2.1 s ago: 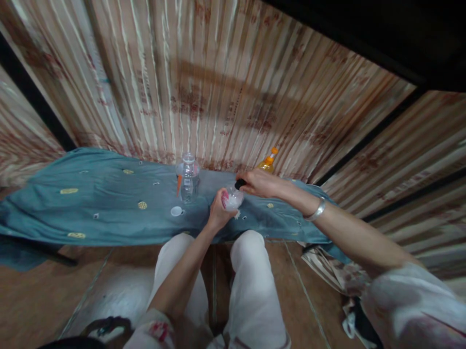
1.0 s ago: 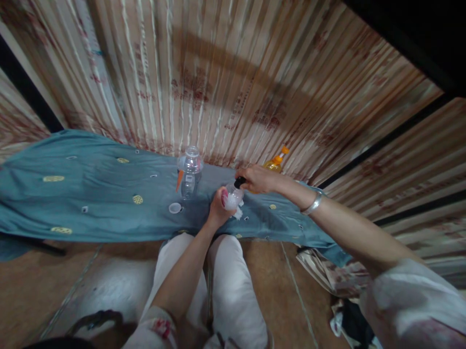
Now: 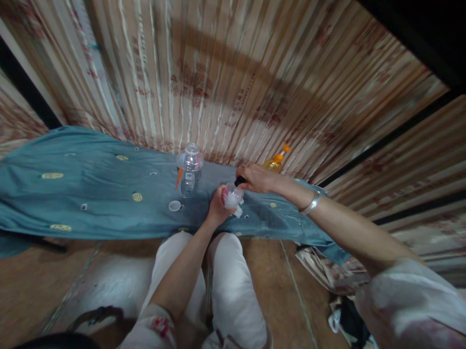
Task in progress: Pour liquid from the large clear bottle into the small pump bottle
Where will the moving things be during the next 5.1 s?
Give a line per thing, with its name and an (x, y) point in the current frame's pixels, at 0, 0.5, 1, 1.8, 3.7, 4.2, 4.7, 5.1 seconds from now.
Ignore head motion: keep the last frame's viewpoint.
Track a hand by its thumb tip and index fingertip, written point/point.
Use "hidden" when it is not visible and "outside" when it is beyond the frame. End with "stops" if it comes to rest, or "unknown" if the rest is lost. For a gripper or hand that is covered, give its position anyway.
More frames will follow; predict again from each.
small pump bottle with pink label: (232, 197) (232, 198) (232, 197) (232, 197) (256, 187) (260, 188) (260, 190) (268, 188)
crumpled white tissue: (238, 211) (238, 211) (237, 211) (238, 211) (238, 203) (234, 204) (238, 197) (232, 200)
left hand: (234, 209)/(226, 188) (233, 209)/(226, 188) (233, 208)/(226, 188) (234, 209)/(226, 188) (242, 210)/(237, 195) (231, 211)/(235, 201) (236, 202)/(243, 189) (226, 204)/(234, 195)
right hand: (240, 187)/(238, 180) (239, 188)/(237, 180) (236, 187)/(239, 179) (235, 188)/(239, 178) (270, 174)/(269, 167) (274, 178)/(270, 171) (273, 179)/(269, 171) (283, 178)/(277, 171)

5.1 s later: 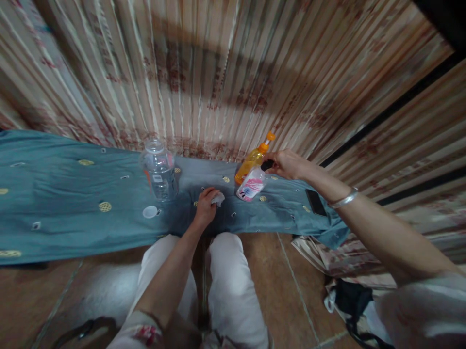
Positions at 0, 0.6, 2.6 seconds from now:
large clear plastic bottle: (159, 172) (159, 172) (169, 165)
crumpled white tissue: (218, 199) (218, 200) (207, 174)
left hand: (211, 204)/(220, 193) (215, 208)/(218, 194) (181, 180)/(151, 161)
right hand: (268, 171)/(261, 163) (266, 171)/(259, 165) (207, 170)/(206, 163)

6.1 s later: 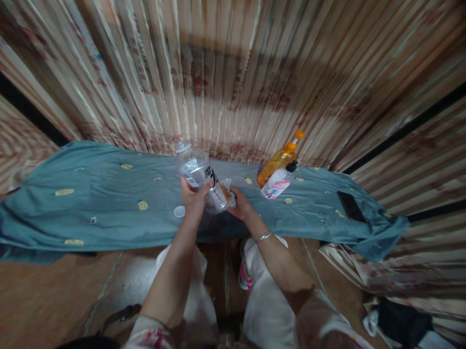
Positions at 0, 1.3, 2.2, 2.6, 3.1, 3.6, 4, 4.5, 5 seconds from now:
white bottle cap: (179, 211) (179, 211) (179, 211) (179, 211) (180, 212) (181, 212) (197, 214) (216, 210) (221, 200)
crumpled white tissue: (229, 193) (230, 203) (231, 205) (228, 205) (241, 209) (241, 209) (241, 209) (241, 209) hidden
right hand: (228, 189)/(220, 189) (230, 206)/(231, 197) (229, 212)/(237, 196) (224, 212)/(229, 195) (215, 216)/(218, 200) (210, 217)/(212, 201) (211, 217)/(212, 202) (219, 209)/(216, 206) (225, 200)/(224, 193)

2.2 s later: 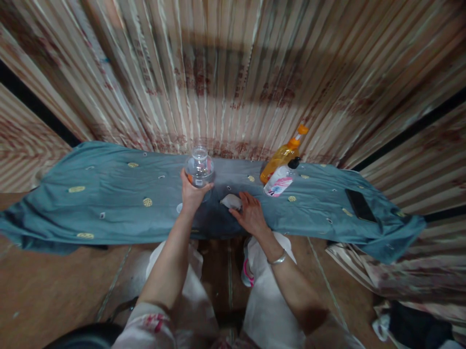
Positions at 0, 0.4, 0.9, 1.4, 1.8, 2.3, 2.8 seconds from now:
white bottle cap: (179, 207) (179, 207) (181, 208) (183, 208) (198, 210) (215, 206) (219, 196)
crumpled white tissue: (231, 202) (227, 202) (240, 206) (240, 206) (240, 206) (240, 206) hidden
left hand: (213, 184)/(188, 167) (214, 186)/(189, 168) (201, 202)/(180, 181) (187, 212)/(185, 203) (202, 214)/(200, 205) (218, 212)/(216, 201) (210, 198)/(183, 174)
right hand: (230, 209)/(238, 193) (226, 209)/(231, 193) (216, 213)/(219, 197) (212, 214)/(214, 198) (212, 213)/(214, 199) (219, 206)/(216, 203) (224, 197)/(224, 190)

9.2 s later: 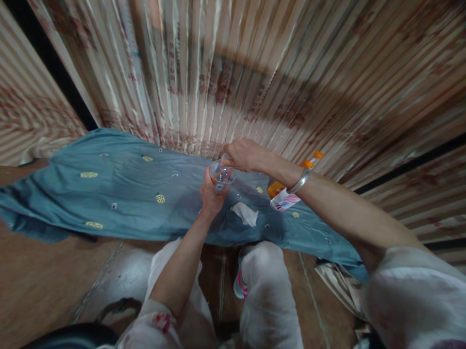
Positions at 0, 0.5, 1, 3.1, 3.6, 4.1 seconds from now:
white bottle cap: (226, 155) (231, 150) (228, 149) (231, 145) stops
black smartphone: hidden hidden hidden (352, 224) (330, 236) (286, 259)
right hand: (220, 163)/(228, 155) (226, 157)/(232, 150) (226, 155)/(228, 147) (346, 228)/(360, 231) unknown

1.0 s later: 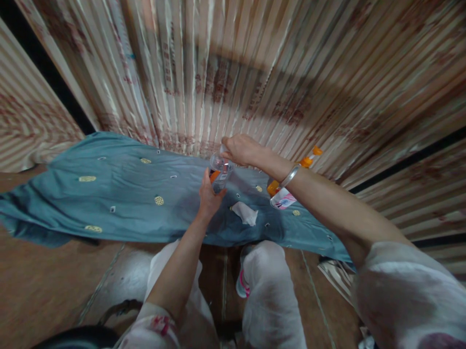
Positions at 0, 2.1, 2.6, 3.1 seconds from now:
black smartphone: hidden (354, 221) (331, 233) (286, 258)
right hand: (222, 155)/(225, 146) (348, 225)/(363, 227) unknown

